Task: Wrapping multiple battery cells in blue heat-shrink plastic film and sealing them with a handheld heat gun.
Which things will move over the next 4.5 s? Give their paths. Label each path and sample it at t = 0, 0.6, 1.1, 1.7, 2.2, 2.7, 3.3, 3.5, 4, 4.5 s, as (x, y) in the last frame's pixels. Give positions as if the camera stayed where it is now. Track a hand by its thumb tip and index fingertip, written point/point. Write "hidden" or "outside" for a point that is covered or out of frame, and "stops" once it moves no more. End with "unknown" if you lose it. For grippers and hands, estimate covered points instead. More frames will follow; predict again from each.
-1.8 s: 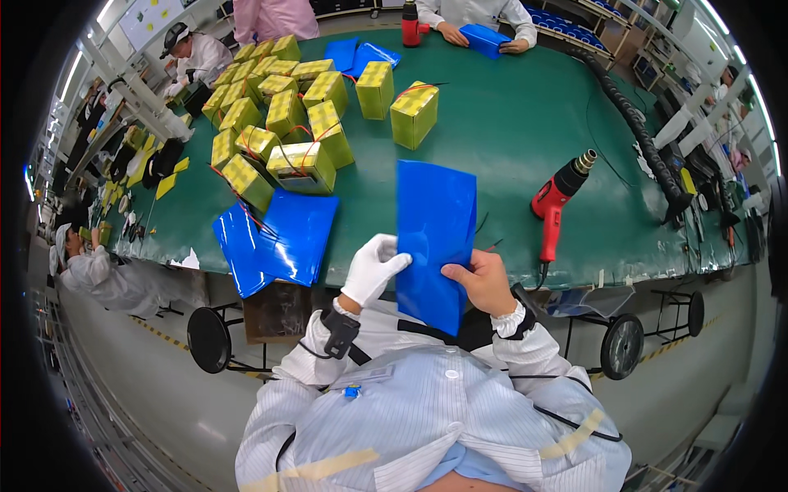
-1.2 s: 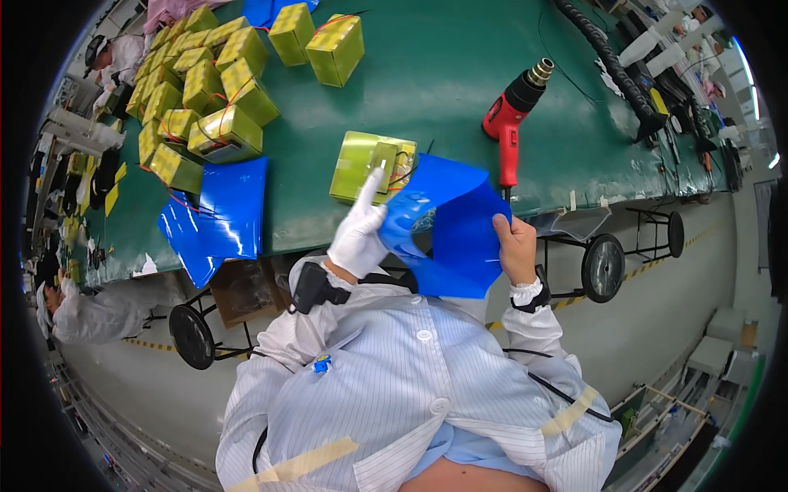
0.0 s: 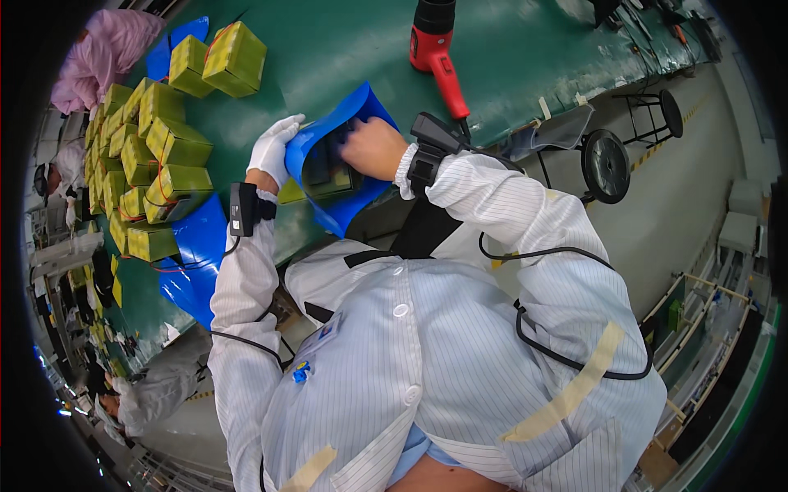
blue heat-shrink sleeve: (339, 154) (318, 144) (300, 149) (310, 149) (313, 143) (322, 138) (308, 159) (314, 159) (312, 146) (315, 142)
left hand: (296, 124)/(303, 117) (278, 119)/(288, 113) (267, 138)/(267, 138) (274, 133)/(273, 138) (277, 139)/(278, 145) (275, 151)/(286, 140) (249, 184)/(256, 162) (265, 157)/(261, 138) (242, 127)/(247, 122) (240, 122)/(245, 119)
right hand: (354, 156)/(356, 150) (340, 157)/(333, 149) (332, 160)/(332, 156) (349, 164)/(354, 165) (329, 193)/(321, 181) (320, 216)/(325, 208) (313, 196)/(306, 198) (311, 199)/(309, 192) (329, 179)/(326, 144) (323, 184)/(311, 150)

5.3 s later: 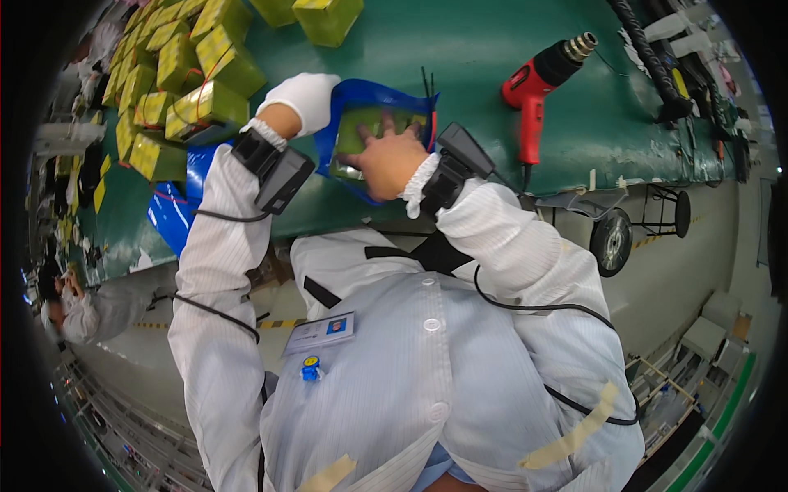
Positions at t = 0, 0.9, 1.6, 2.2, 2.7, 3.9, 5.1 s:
blue heat-shrink sleeve: (376, 133) (386, 131) (379, 135) (375, 135) (380, 136) (370, 131) (315, 150)
left hand: (323, 107)/(333, 89) (333, 114)/(335, 97) (325, 153)/(323, 136) (331, 143)/(321, 130) (339, 154)/(345, 148) (361, 195)/(360, 184) unknown
right hand: (372, 185)/(341, 157) (412, 188)/(412, 185) (409, 190)/(406, 185) (432, 182)/(436, 153) (438, 129)/(409, 129) (405, 120)/(422, 95) (364, 130)/(359, 129)

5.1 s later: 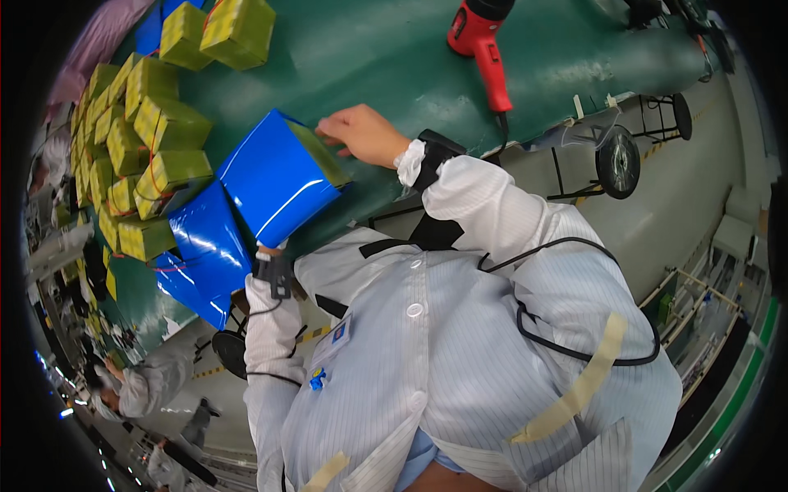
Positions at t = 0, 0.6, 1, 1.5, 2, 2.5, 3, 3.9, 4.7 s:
blue heat-shrink sleeve: (278, 176) (276, 185) (274, 186) (280, 189) (281, 192) (284, 190) (272, 184) (278, 187) (282, 191)
right hand: (318, 138)/(315, 136) (350, 179)/(319, 146) (357, 190)/(320, 151) (350, 182)/(317, 146) (348, 181)/(320, 150) (350, 184)/(321, 150) (352, 181)/(320, 147) (347, 176)/(333, 154) (347, 173)/(310, 136)

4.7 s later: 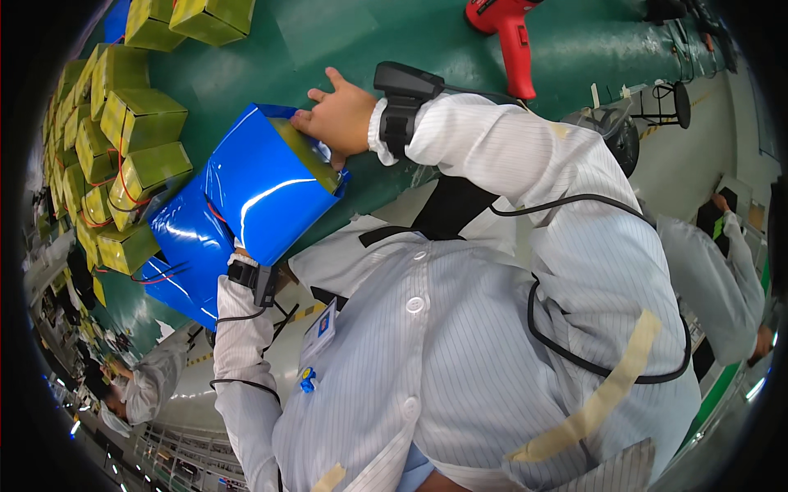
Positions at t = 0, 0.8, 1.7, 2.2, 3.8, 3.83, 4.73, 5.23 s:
blue heat-shrink sleeve: (271, 182) (269, 183) (261, 170) (259, 179) (286, 140) (285, 139) (283, 136) (292, 132)
yellow battery pack with wires: (307, 154) (307, 155) (313, 155) (298, 155) (330, 130) (329, 128) (330, 128) (339, 122)
right hand: (344, 157)/(300, 117) (337, 166)/(302, 128) (335, 167)/(286, 125) (333, 175)/(306, 144) (371, 152)/(355, 124) (371, 152)/(355, 125) (380, 171)/(366, 149) (370, 170)/(361, 150)

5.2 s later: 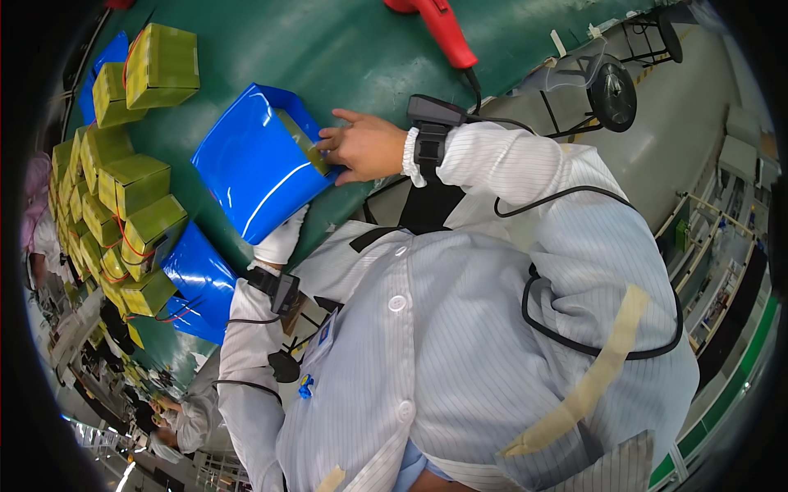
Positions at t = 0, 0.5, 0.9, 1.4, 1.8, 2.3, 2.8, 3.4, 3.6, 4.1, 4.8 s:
blue heat-shrink sleeve: (262, 162) (261, 164) (263, 165) (293, 148) (328, 94) (340, 88) (342, 85) (337, 85) (334, 84) (325, 112) (264, 176)
yellow battery pack with wires: (303, 141) (303, 143) (302, 142) (311, 133) (318, 126) (326, 122) (328, 118) (320, 120) (319, 119) (311, 134) (299, 154)
left hand: (303, 206)/(297, 195) (306, 204)/(297, 192) (308, 205)/(298, 192) (318, 202)/(305, 182) (313, 202)/(315, 187) (321, 200)/(317, 186) (326, 191)/(334, 182) (322, 193)/(322, 185) (311, 193)/(307, 172) (303, 168)/(283, 140) (289, 183)/(281, 163)
right hand: (340, 180)/(329, 163) (347, 175)/(331, 168) (343, 182)/(323, 167) (363, 167)/(344, 160) (406, 131)/(386, 127) (397, 99)/(378, 93) (399, 100)/(378, 94) (407, 111)/(386, 104) (410, 111)/(388, 103) (359, 127)/(341, 112) (339, 159)/(313, 135)

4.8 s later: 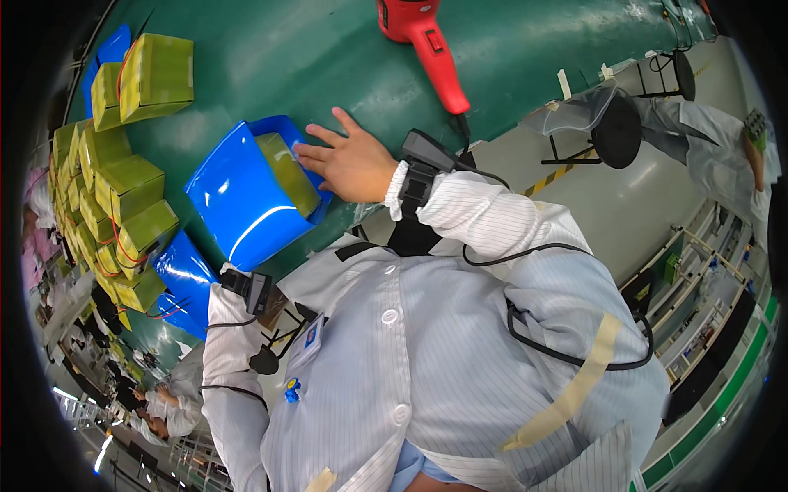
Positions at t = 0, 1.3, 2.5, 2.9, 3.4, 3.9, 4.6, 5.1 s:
blue heat-shrink sleeve: (252, 192) (262, 167) (285, 166) (389, 110) (372, 108) (319, 142) (262, 158) (272, 150)
yellow battery pack with wires: (288, 172) (307, 153) hidden (331, 147) (313, 158) (314, 156) (317, 153) hidden
red heat gun: (414, 20) (414, 20) (414, 20) (414, 20) (414, 20) (414, 20) (417, 6) (383, 10)
left hand: (277, 197)/(271, 177) (281, 192)/(276, 171) (285, 214)/(276, 199) (300, 222)/(304, 212) (321, 193)/(297, 160) (300, 186)/(289, 160) (269, 218)/(260, 205) (277, 233)/(269, 220)
right hand: (325, 184)/(301, 159) (339, 174)/(316, 144) (350, 159)/(329, 133) (392, 155)/(379, 139) (386, 156)/(374, 141) (346, 153)/(342, 145) (391, 91)/(399, 79) (418, 86)/(432, 22)

